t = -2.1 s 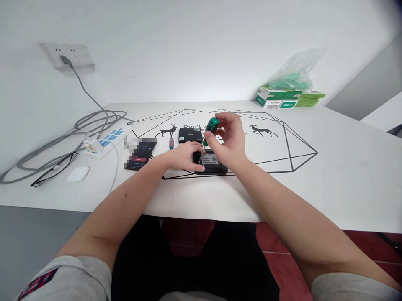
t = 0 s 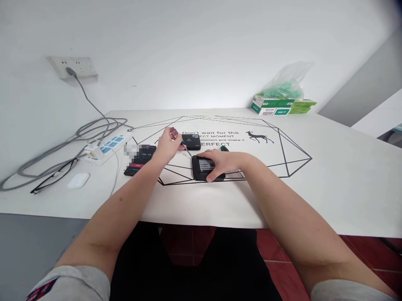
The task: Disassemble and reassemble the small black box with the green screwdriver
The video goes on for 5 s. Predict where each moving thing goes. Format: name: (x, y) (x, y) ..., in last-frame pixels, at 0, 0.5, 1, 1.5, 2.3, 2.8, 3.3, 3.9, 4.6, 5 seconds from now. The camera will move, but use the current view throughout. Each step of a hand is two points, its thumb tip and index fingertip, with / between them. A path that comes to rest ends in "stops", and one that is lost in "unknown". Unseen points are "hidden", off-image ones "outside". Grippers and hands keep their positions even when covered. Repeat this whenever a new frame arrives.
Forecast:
small red and blue screwdriver: (180, 143) (180, 142) (180, 143) (179, 144) (183, 141) (178, 142) (180, 143) (178, 141) (191, 142) (177, 147)
left hand: (181, 135)/(176, 134) (181, 137)/(177, 134) (185, 134)/(177, 136) (184, 135)/(174, 139) (190, 138)/(184, 135) (183, 129)/(174, 133) (185, 132)/(177, 134) (186, 139)/(178, 131) (195, 145)/(191, 133) (182, 143)/(172, 138)

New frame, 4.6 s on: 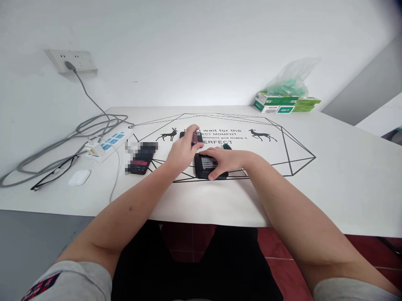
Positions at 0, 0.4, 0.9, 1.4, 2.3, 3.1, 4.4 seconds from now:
small red and blue screwdriver: (194, 140) (180, 145) (181, 147) (183, 153) (175, 154) (175, 148) (175, 148)
black box shell: (206, 176) (205, 176) (202, 173) (203, 175) (203, 173) (203, 168) (198, 160)
left hand: (198, 143)/(194, 130) (184, 140)/(174, 136) (187, 146)/(176, 138) (190, 150)/(182, 143) (178, 147)/(175, 144) (203, 178)/(203, 143) (197, 170)/(198, 156)
right hand: (208, 181)/(197, 155) (208, 181)/(197, 153) (214, 184)/(195, 155) (216, 187)/(193, 160) (208, 185)/(199, 160) (206, 181)/(199, 156) (221, 171)/(214, 146)

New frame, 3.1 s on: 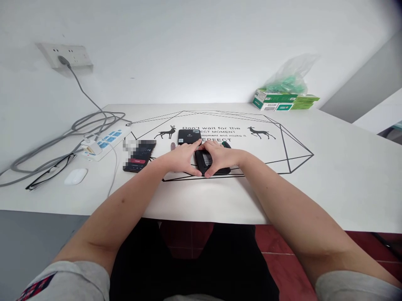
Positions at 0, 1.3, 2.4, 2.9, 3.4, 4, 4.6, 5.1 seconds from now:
green and black screwdriver: (226, 145) (226, 145) (226, 145) (226, 145) (235, 151) hidden hidden (253, 154)
black box cover with label and metal plate: (209, 161) (214, 165) (211, 181) stops
black box shell: (202, 166) (197, 158) (206, 162) (206, 160) (206, 160) (206, 160) (206, 155) (213, 157)
green circuit board: hidden (200, 157) (207, 158) (209, 154) (208, 147) (217, 147) (231, 152) (231, 155)
left hand: (202, 176)/(202, 141) (195, 168)/(196, 153) (196, 164)/(195, 138) (195, 150)/(199, 148) (190, 143)/(199, 141) (196, 147)/(204, 139) (199, 164)/(197, 151) (202, 181)/(196, 165)
right hand: (205, 179)/(198, 154) (219, 169)/(212, 143) (197, 157)/(194, 158) (201, 150)/(199, 150) (229, 149)/(229, 142) (212, 137)/(215, 135) (230, 143)/(230, 142) (234, 143)/(241, 139)

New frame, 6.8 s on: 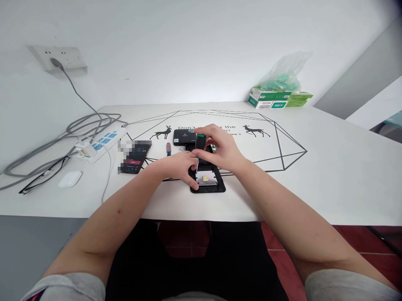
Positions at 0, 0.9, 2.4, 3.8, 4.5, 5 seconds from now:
right hand: (193, 151)/(191, 135) (205, 138)/(195, 137) (197, 143)/(204, 133) (205, 136)/(204, 134) (208, 135)/(198, 134) (203, 138)/(199, 131)

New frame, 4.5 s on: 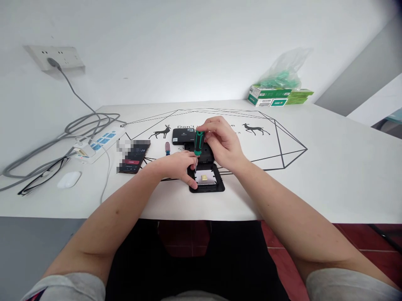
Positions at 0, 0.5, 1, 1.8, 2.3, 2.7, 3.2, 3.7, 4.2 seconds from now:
green and black screwdriver: (199, 145) (201, 143) (199, 142) (200, 146) (198, 150) (197, 153) (198, 159) (197, 157) (197, 153)
left hand: (197, 190)/(192, 172) (197, 190)/(192, 172) (197, 189)/(193, 173) (184, 149)/(184, 154) (182, 149)/(179, 153) unknown
right hand: (206, 134)/(196, 133) (201, 138)/(197, 130) (196, 140)/(194, 128) (196, 145)/(195, 133) (194, 150)/(192, 138) (193, 152)/(191, 141) (199, 156)/(191, 150) (202, 145)/(195, 148) (200, 147)/(191, 140)

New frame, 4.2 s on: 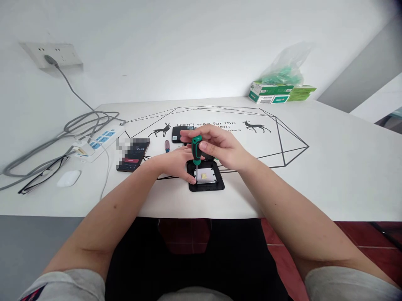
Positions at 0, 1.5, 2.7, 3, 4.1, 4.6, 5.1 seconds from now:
green and black screwdriver: (197, 151) (199, 151) (195, 150) (197, 146) (205, 142) (204, 142) (204, 145)
left hand: (194, 183)/(203, 161) (195, 183)/(201, 162) (195, 183)/(203, 161) (195, 183)/(203, 160) (182, 148)/(182, 151) (193, 157)/(193, 154) (198, 180)/(199, 163)
right hand: (200, 145)/(190, 138) (199, 146)/(195, 136) (200, 141)/(188, 137) (193, 149)/(193, 133) (200, 142)/(197, 132) (199, 145)/(195, 134) (198, 147)/(196, 136)

